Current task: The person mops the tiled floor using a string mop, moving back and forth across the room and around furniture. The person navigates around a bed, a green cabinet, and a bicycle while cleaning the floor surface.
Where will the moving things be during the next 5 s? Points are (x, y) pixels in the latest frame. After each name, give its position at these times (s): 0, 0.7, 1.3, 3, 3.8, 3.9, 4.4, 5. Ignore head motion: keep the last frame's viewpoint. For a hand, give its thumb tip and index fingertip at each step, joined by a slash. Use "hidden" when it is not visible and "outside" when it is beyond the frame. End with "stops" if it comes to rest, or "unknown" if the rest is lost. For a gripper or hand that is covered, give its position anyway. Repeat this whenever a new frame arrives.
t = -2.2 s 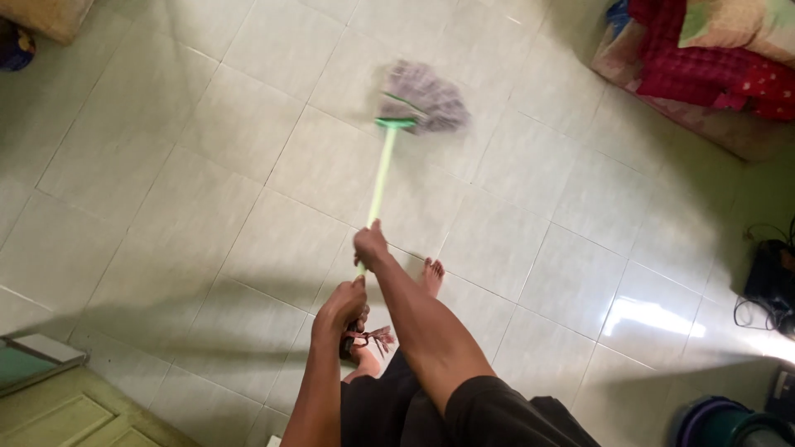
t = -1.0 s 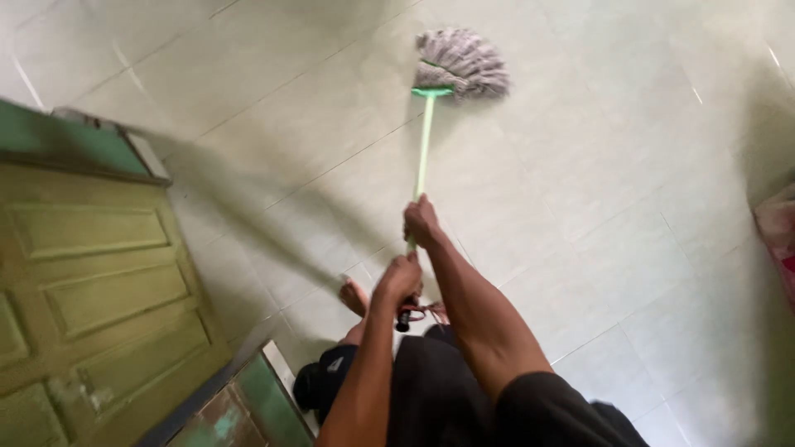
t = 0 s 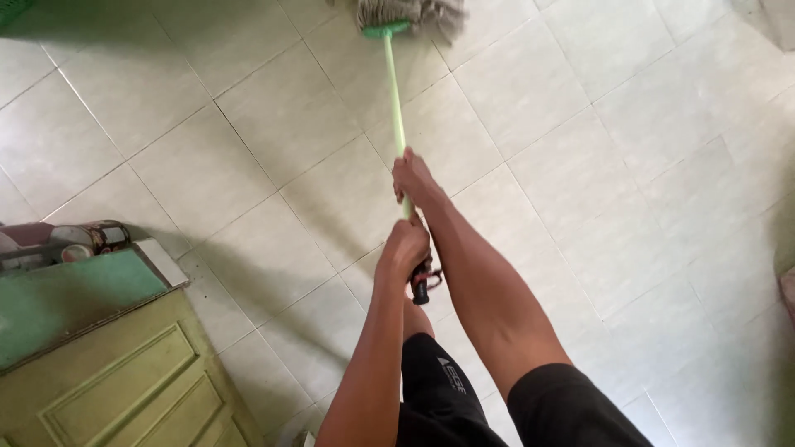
string mop with light green handle: (394, 94) (337, 198) (313, 210) (256, 322) (213, 167) (252, 147) (350, 197) (291, 344)
left hand: (427, 221)/(432, 250) (353, 364)/(359, 360) (342, 333)/(359, 346) outside/(352, 433) (283, 281)/(303, 286) (310, 267)/(329, 287) (397, 328)/(394, 320) outside
right hand: (400, 165)/(406, 158) (350, 257)/(359, 246) (334, 251)/(336, 248) (308, 322)/(319, 323) (267, 218)/(273, 215) (296, 198)/(295, 211) (369, 235)/(363, 251) (330, 335)/(334, 356)

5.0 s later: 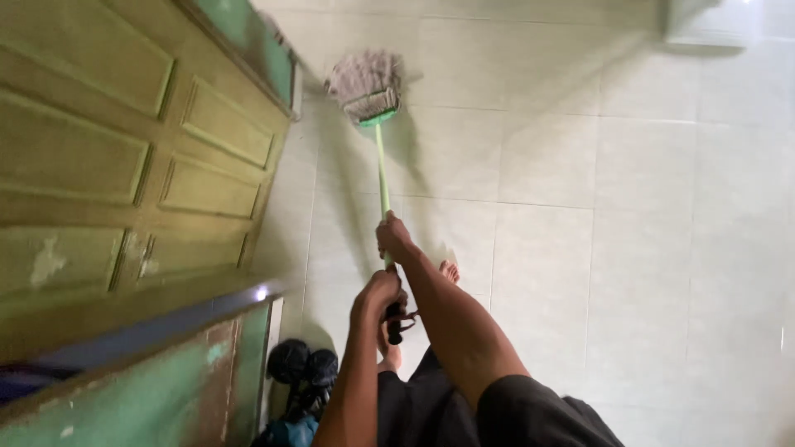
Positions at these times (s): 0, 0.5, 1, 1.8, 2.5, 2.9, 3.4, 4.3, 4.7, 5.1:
string mop with light green handle: (381, 168) (509, 135) (636, 100) (621, 130) (733, 123) (691, 160) (715, 165) (715, 240) (707, 256) (788, 265)
left hand: (404, 272)/(406, 286) (490, 256)/(479, 238) (603, 180)/(585, 215) (576, 195)/(550, 216) (699, 168)/(649, 187) (661, 180)/(604, 197) (675, 198)/(627, 211) (608, 261)/(592, 254) (625, 268)/(593, 269) (667, 288)/(659, 284)
right hand: (388, 208)/(378, 227) (488, 189)/(491, 189) (600, 153)/(576, 166) (561, 180)/(558, 185) (649, 168)/(638, 174) (605, 192)/(590, 198) (629, 196)/(622, 205) (657, 246)/(648, 254) (646, 259)/(638, 267) (738, 270)/(727, 277)

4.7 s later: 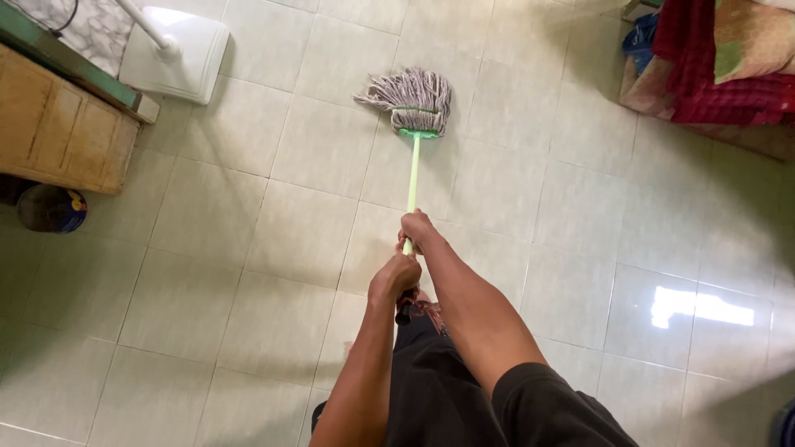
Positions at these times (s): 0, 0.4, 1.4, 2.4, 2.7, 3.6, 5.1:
string mop with light green handle: (414, 173) (434, 94) (432, 95) (512, 42) (511, 22) outside (607, 5)
left hand: (412, 254)/(410, 271) (440, 191)/(436, 194) (466, 153)/(459, 173) (532, 105)/(513, 98) (527, 81)/(509, 79) outside/(375, 6) (601, 48)/(583, 68)
right hand: (409, 218)/(417, 215) (432, 136)/(438, 136) (429, 151)/(432, 152) (494, 107)/(490, 108) (488, 87)/(485, 91) (373, 37)/(377, 43) (578, 64)/(576, 71)

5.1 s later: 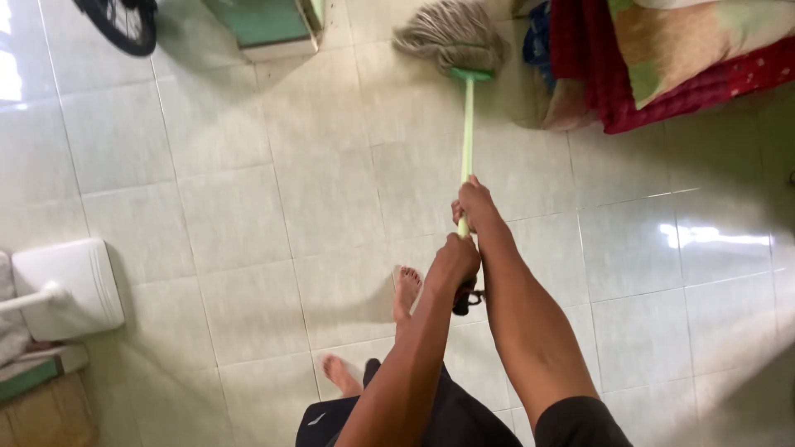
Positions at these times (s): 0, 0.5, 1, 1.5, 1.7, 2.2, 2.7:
string mop with light green handle: (468, 128) (396, 179) (338, 294) (363, 239) (365, 190) (415, 152) (483, 181)
left hand: (470, 238)/(461, 250) (382, 288)/(383, 296) (348, 406)/(356, 405) (383, 349)/(381, 353) (389, 293)/(386, 288) (440, 275)/(425, 247) (471, 299)/(463, 276)
right hand: (466, 187)/(471, 180) (389, 231)/(395, 221) (346, 325)/(360, 304) (371, 285)/(381, 268) (376, 238)/(383, 224) (422, 206)/(427, 194) (462, 230)/(468, 219)

